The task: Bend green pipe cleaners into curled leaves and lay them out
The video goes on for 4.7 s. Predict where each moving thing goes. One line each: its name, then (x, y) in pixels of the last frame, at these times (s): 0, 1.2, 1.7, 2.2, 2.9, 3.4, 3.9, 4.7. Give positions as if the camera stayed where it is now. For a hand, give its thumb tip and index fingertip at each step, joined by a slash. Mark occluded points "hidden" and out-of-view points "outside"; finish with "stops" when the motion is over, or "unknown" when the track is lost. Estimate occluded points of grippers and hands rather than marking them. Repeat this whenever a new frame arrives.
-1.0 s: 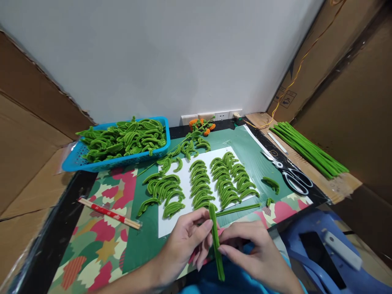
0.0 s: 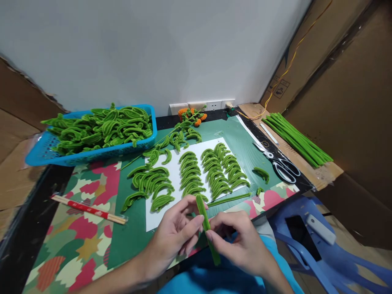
small bunch of green pipe cleaners: (208, 229) (212, 231) (219, 231) (221, 223) (213, 224) (213, 225) (215, 222) (206, 219)
left hand: (203, 214)/(204, 213) (202, 221)/(203, 208) (200, 219)/(203, 204) (205, 218)/(215, 212) (211, 223)/(210, 221) (211, 222)/(209, 223) (208, 216)/(203, 219) (207, 216)/(202, 222)
right hand: (206, 237)/(208, 244) (209, 237)/(218, 244) (219, 239)/(220, 245) (223, 228)/(218, 224) (216, 232)/(214, 227) (217, 230)/(212, 230) (228, 222)/(218, 227) (213, 226)/(206, 228)

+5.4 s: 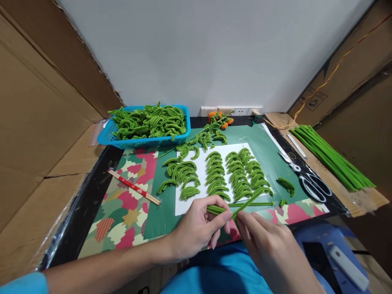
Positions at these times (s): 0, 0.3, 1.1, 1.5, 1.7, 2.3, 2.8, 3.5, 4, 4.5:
small bunch of green pipe cleaners: (233, 216) (233, 217) (236, 216) (234, 211) (234, 209) (249, 215) (289, 202) (295, 190) (299, 192) (296, 205)
left hand: (236, 210)/(229, 216) (239, 219)/(230, 218) (236, 213)/(232, 215) (234, 208)/(229, 212) (236, 210)/(230, 212) (253, 220)/(240, 215) (280, 209)/(281, 215) (302, 190)/(278, 192) (313, 198)/(282, 194) (286, 207)/(293, 218)
right hand: (244, 223)/(237, 228) (237, 220)/(233, 225) (247, 221)/(240, 218) (253, 224)/(240, 218) (253, 224)/(239, 216) (270, 240)/(249, 229) (299, 206)/(291, 219) (303, 191)/(300, 206) (325, 218)/(304, 198) (291, 202)/(293, 214)

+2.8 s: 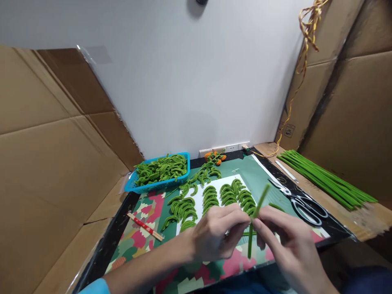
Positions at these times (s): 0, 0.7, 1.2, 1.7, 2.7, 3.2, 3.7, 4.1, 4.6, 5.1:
small bunch of green pipe cleaners: (252, 219) (255, 209) (257, 209) (258, 221) (266, 210) (268, 217) (268, 222) (261, 223) (272, 210) (254, 224)
left hand: (246, 226)/(252, 233) (257, 207)/(249, 213) (260, 211)/(250, 214) (250, 223)/(256, 232) (259, 210)/(249, 213) (256, 210)/(249, 217) (252, 223)/(244, 234) (253, 212)/(247, 220) (262, 217)/(258, 216) (259, 222)/(250, 215)
right hand: (254, 220)/(254, 233) (258, 208)/(259, 221) (279, 229)/(258, 213) (252, 218)/(261, 231) (263, 212)/(266, 222) (265, 215)/(266, 235) unknown

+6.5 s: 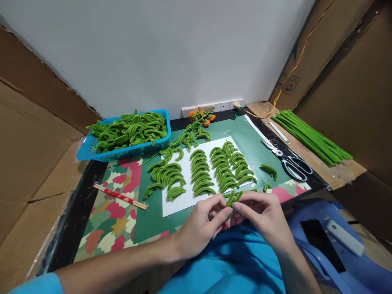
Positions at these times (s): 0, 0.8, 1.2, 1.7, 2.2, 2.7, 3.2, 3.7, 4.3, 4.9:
small bunch of green pipe cleaners: (232, 203) (224, 202) (222, 203) (222, 204) (223, 204) (222, 199) (222, 201) (219, 197) (220, 200) (221, 200)
left hand: (235, 206)/(227, 218) (229, 196)/(226, 200) (226, 196)/(225, 203) (228, 197)/(224, 206) (228, 198)/(224, 209) (225, 194)/(224, 200) (228, 197)/(224, 206) (221, 191)/(221, 198) (227, 195)/(225, 201) (233, 203)/(225, 221)
right hand: (232, 205)/(235, 211) (232, 192)/(236, 182) (229, 197)/(227, 194) (227, 196)/(226, 193) (229, 199)/(225, 199) (230, 198)/(230, 190) (231, 198)/(231, 193) (228, 199)/(227, 195) (229, 198)/(226, 202) (240, 194)/(220, 191)

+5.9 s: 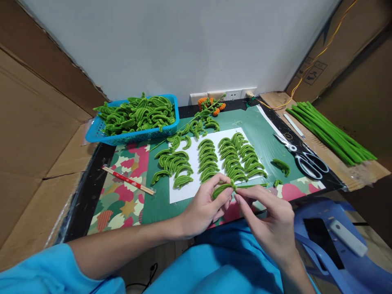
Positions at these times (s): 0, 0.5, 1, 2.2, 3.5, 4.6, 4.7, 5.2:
small bunch of green pipe cleaners: (225, 189) (229, 196) (230, 202) (228, 195) (225, 198) (224, 199) (223, 198) (219, 196)
left hand: (236, 187)/(231, 189) (241, 197)/(235, 200) (245, 205)/(235, 209) (240, 195)/(234, 199) (245, 204)/(234, 206) (237, 204)/(231, 201) (236, 202)/(231, 198) (236, 196)/(230, 197)
right hand: (239, 198)/(234, 198) (249, 200)/(236, 200) (252, 210)/(243, 218) (244, 201)/(242, 211) (248, 207)/(240, 208) (238, 206)/(240, 218) (241, 203)/(243, 219) (237, 189)/(243, 214)

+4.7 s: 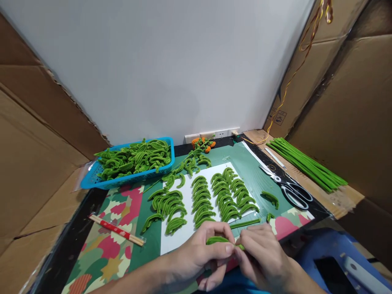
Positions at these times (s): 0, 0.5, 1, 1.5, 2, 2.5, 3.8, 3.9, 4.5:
small bunch of green pipe cleaners: (222, 242) (218, 239) (229, 232) (217, 223) (226, 231) (220, 225) hidden hidden (221, 244)
left hand: (235, 245)/(231, 241) (234, 238)/(230, 240) (227, 238)/(234, 241) (232, 222)/(224, 226) (222, 232)/(228, 241) (236, 229)/(228, 238) (233, 252)/(241, 254) (228, 259)/(243, 252) (242, 250)/(231, 251)
right hand: (240, 246)/(245, 266) (234, 229)/(244, 259) (233, 219)/(243, 247) (234, 227)/(228, 218) (231, 220)/(240, 249) (243, 229)/(234, 231) (238, 248)/(249, 272) (236, 242)/(252, 270) (244, 252)/(241, 263)

